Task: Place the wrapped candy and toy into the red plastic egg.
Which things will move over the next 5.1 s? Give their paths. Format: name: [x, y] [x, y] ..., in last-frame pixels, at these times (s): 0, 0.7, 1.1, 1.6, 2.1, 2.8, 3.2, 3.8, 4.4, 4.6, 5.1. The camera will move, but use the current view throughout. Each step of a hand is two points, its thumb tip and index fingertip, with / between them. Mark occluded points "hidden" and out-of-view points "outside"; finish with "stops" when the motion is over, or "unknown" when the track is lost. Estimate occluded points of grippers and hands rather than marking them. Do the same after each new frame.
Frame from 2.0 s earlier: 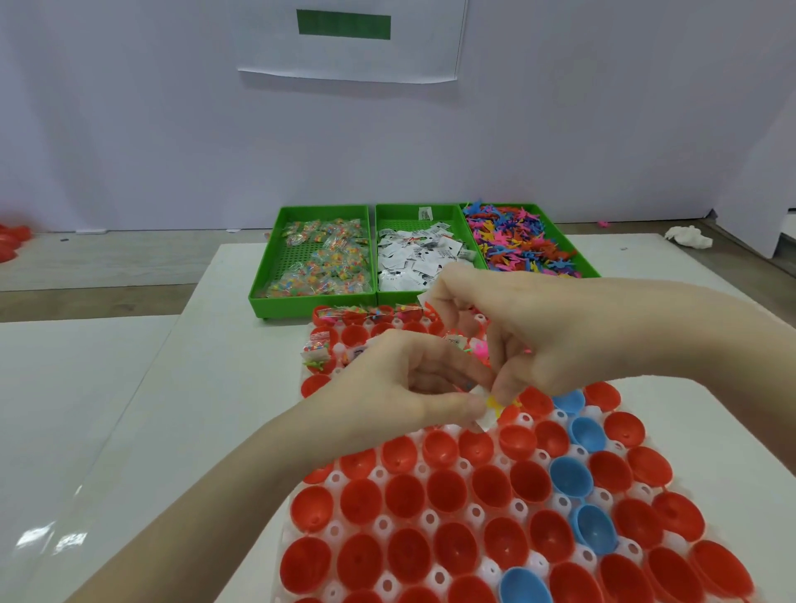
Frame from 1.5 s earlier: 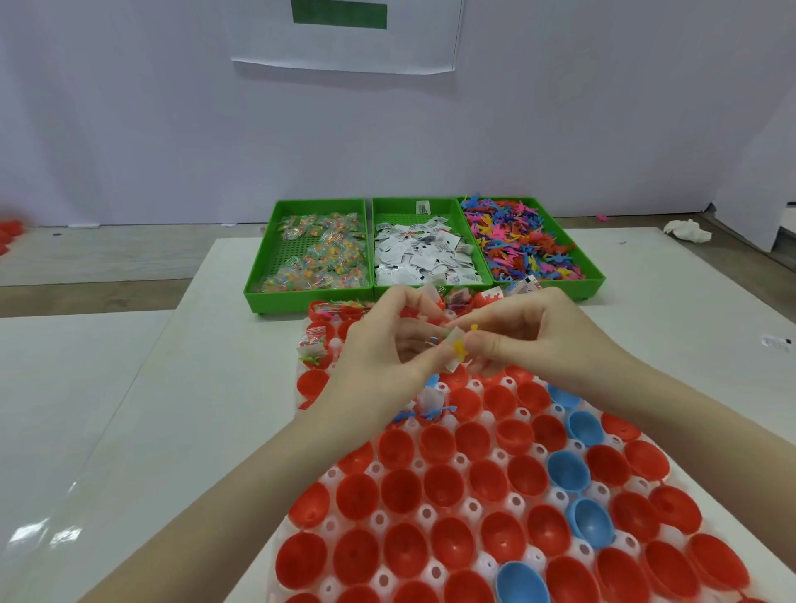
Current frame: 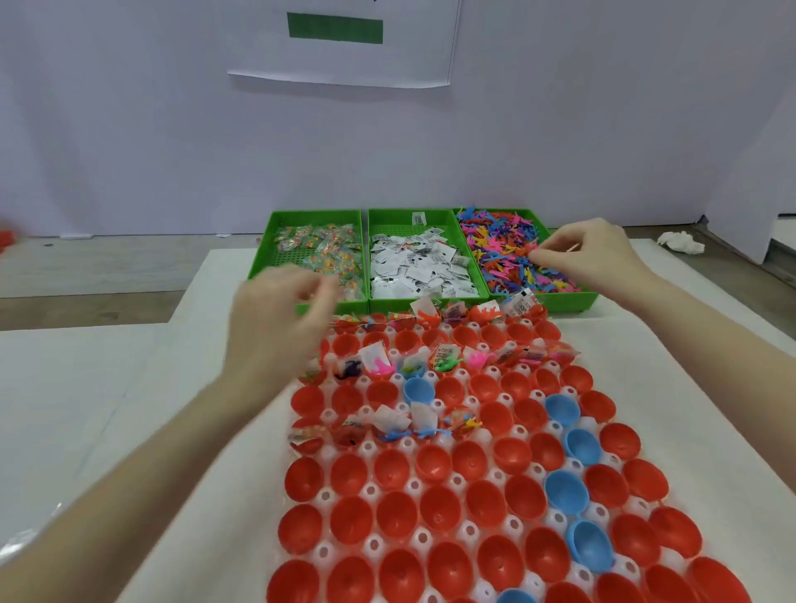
blue plastic toy: hidden hidden hidden hidden hidden [529, 309] [571, 330] [534, 345] [533, 364] [512, 357] [499, 351]
small white packet: hidden hidden hidden hidden [429, 249] [440, 331] [466, 344] [484, 366] [490, 371] [510, 377] [502, 370]
clear-wrapped colorful candy: hidden hidden [277, 260] [316, 269] [349, 279] [437, 352] hidden hidden hidden hidden hidden
left hand: [338, 273]/[336, 302] [310, 276]/[286, 283] [284, 258]/[281, 274] [335, 276]/[321, 261] [355, 279]/[361, 278] [446, 312]/[467, 346] [457, 328]/[491, 341] [477, 349]/[507, 358] [481, 353]/[517, 366] [508, 365]/[537, 367] [494, 352]/[498, 344]
right hand: [523, 251]/[526, 253] [530, 289]/[561, 287] [533, 242]/[543, 234] [412, 260]/[432, 268] [422, 238]/[433, 252] [439, 330]/[451, 336] [531, 282]/[472, 299] [540, 382]/[511, 323] [565, 370]/[533, 332] [541, 367]/[525, 331] [492, 346]/[489, 339]

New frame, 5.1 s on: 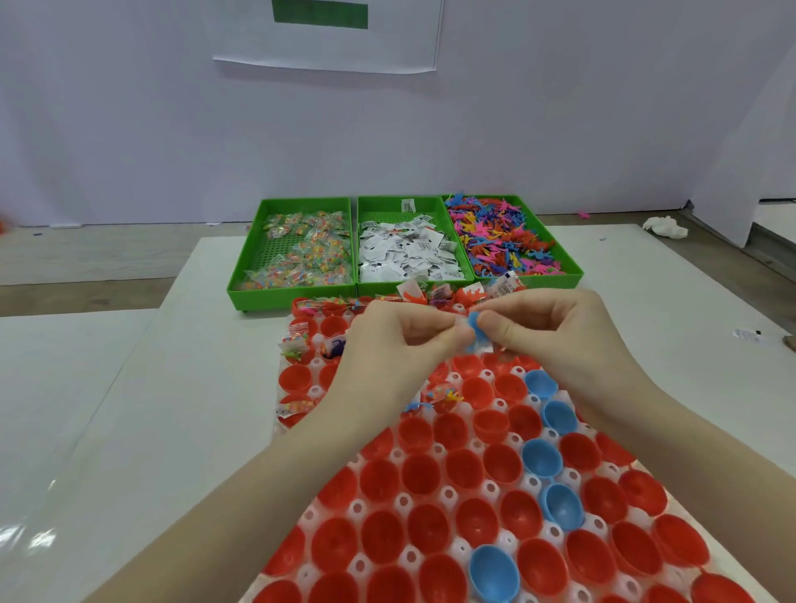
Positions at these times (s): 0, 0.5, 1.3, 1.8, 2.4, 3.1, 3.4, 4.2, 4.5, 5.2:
blue plastic toy: [478, 326] [466, 392] [480, 396] stops
small white packet: [480, 343] [482, 362] [484, 387] stops
yellow plastic toy: hidden hidden hidden hidden [494, 215] [433, 240] [435, 243] [454, 239] [459, 233] [478, 242]
small white packet: hidden hidden hidden hidden hidden hidden hidden [441, 263] [442, 265] [413, 268]
clear-wrapped colorful candy: hidden hidden hidden hidden hidden hidden hidden [289, 258] [289, 258] [370, 294]
left hand: [472, 326]/[476, 319] [473, 387]/[469, 378] [311, 236]/[316, 247] [325, 273]/[311, 255] [307, 244]/[298, 237] [289, 232]/[294, 237] [286, 235]/[304, 247] [295, 249]/[302, 241] [307, 257]/[302, 240] [408, 299]/[413, 287]
right hand: [469, 319]/[465, 312] [462, 386]/[469, 385] [521, 242]/[521, 253] [483, 270]/[495, 250] [482, 220]/[471, 215] [422, 261]/[428, 256] [418, 263]/[428, 259] [426, 260]/[449, 255] [439, 258]/[450, 261] [421, 250]/[413, 270]

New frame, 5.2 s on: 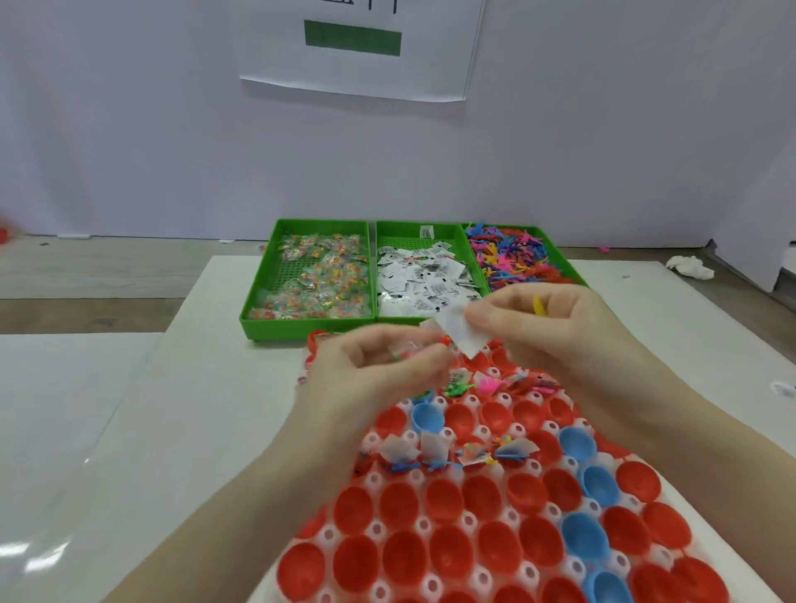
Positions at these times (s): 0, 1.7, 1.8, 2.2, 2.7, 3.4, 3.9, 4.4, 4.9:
yellow plastic toy: [539, 306] hidden [538, 493] [534, 474] [569, 381] [537, 441] [545, 448] stops
small white packet: [460, 327] hidden [517, 484] [508, 441] hidden hidden hidden hidden hidden

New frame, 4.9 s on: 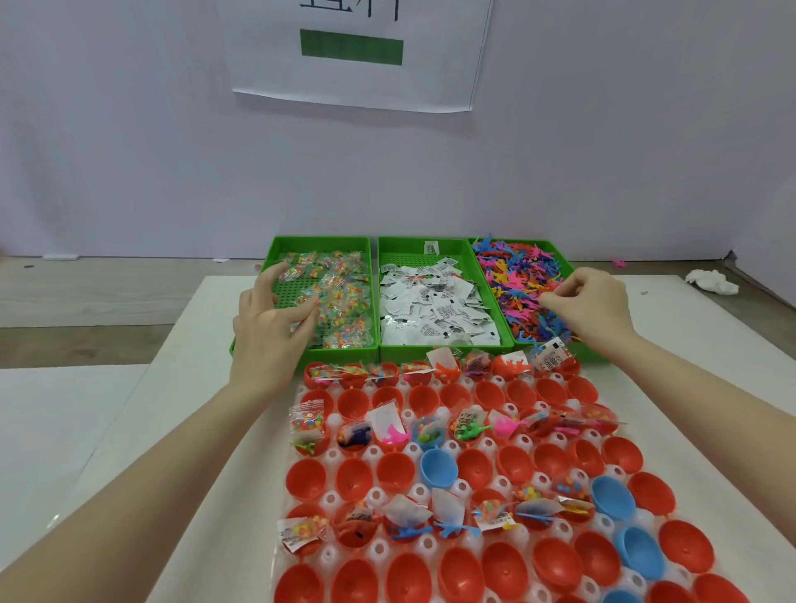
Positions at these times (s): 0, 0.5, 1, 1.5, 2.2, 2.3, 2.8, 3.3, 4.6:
small white packet: hidden [482, 320] [478, 296] [490, 286] [541, 474] [545, 468] [541, 445] [607, 468] [611, 427]
red plastic toy: hidden hidden hidden hidden hidden hidden hidden [641, 452] [644, 429]
left hand: [317, 309]/[317, 308] [302, 305]/[297, 315] [302, 305]/[297, 312] [298, 289]/[294, 287] [529, 510]/[530, 488] [589, 537]/[543, 465] [554, 460]/[563, 461] [641, 469]/[631, 456] [607, 458]/[588, 450]
right hand: [541, 293]/[552, 297] [470, 313]/[486, 301] [464, 292]/[484, 292] [479, 291]/[479, 300] [538, 547]/[591, 527] [542, 538]/[592, 522] [635, 382]/[584, 345] [645, 384]/[632, 313] [647, 447]/[625, 417]

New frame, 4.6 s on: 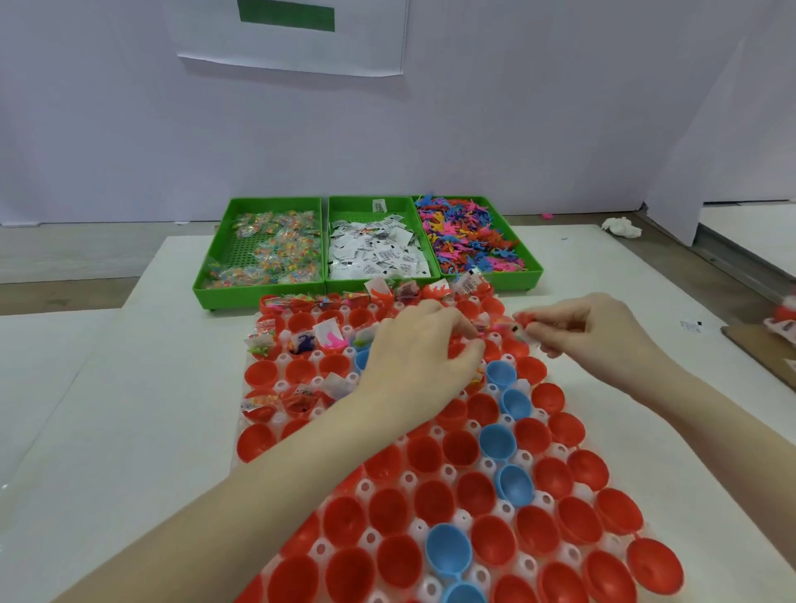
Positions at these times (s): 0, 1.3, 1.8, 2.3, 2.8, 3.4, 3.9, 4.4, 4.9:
small white packet: [510, 329] [503, 364] stops
small white packet: hidden hidden hidden hidden hidden [408, 267] [408, 227] [402, 224] [409, 311]
clear-wrapped colorful candy: hidden hidden hidden hidden hidden hidden [275, 258] [273, 233] hidden
left hand: [483, 332]/[475, 333] [311, 231]/[312, 240] [295, 258]/[282, 263] [278, 270]/[271, 247] [270, 261]/[272, 253] [268, 254]/[270, 258] [279, 252]/[270, 248] [275, 224]/[264, 221] [409, 284]/[443, 278]
right hand: [523, 332]/[510, 314] [495, 380]/[480, 349] [493, 380]/[472, 359] [494, 248]/[491, 244] [482, 252]/[487, 259] [408, 276]/[421, 265] [402, 214]/[410, 238] [390, 220]/[395, 225] [387, 308]/[421, 303]

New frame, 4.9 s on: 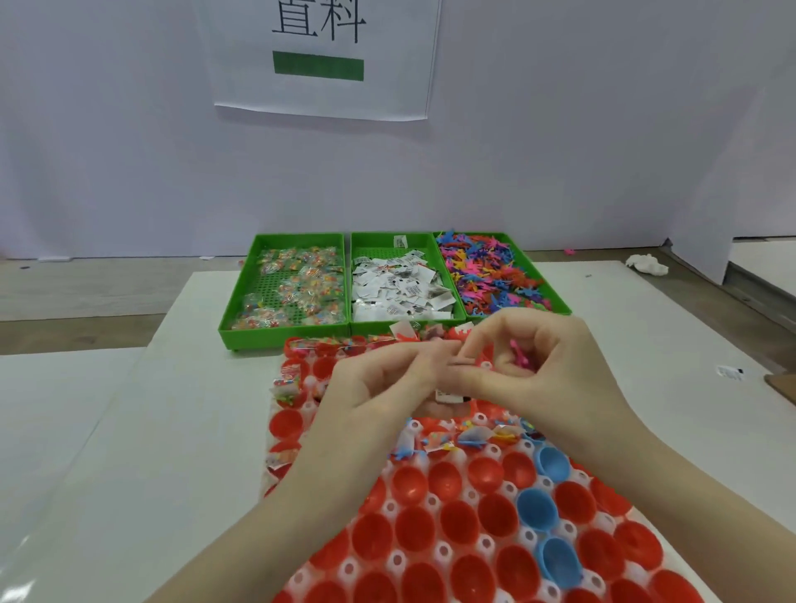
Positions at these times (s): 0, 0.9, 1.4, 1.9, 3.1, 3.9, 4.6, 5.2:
pink plastic toy: [520, 356] [546, 394] [520, 385] [541, 356] hidden [565, 430] [580, 435] [580, 435]
small white packet: [453, 379] [480, 390] [504, 391] [537, 345] hidden hidden [574, 426] [574, 426]
left hand: [458, 356]/[488, 344] [495, 402]/[508, 378] unknown
right hand: [429, 375]/[464, 368] [569, 478]/[536, 342] [553, 453]/[523, 408] [589, 402]/[567, 358] [560, 413]/[553, 414] [544, 420]/[531, 397] [461, 296]/[455, 269] [488, 255]/[473, 256]

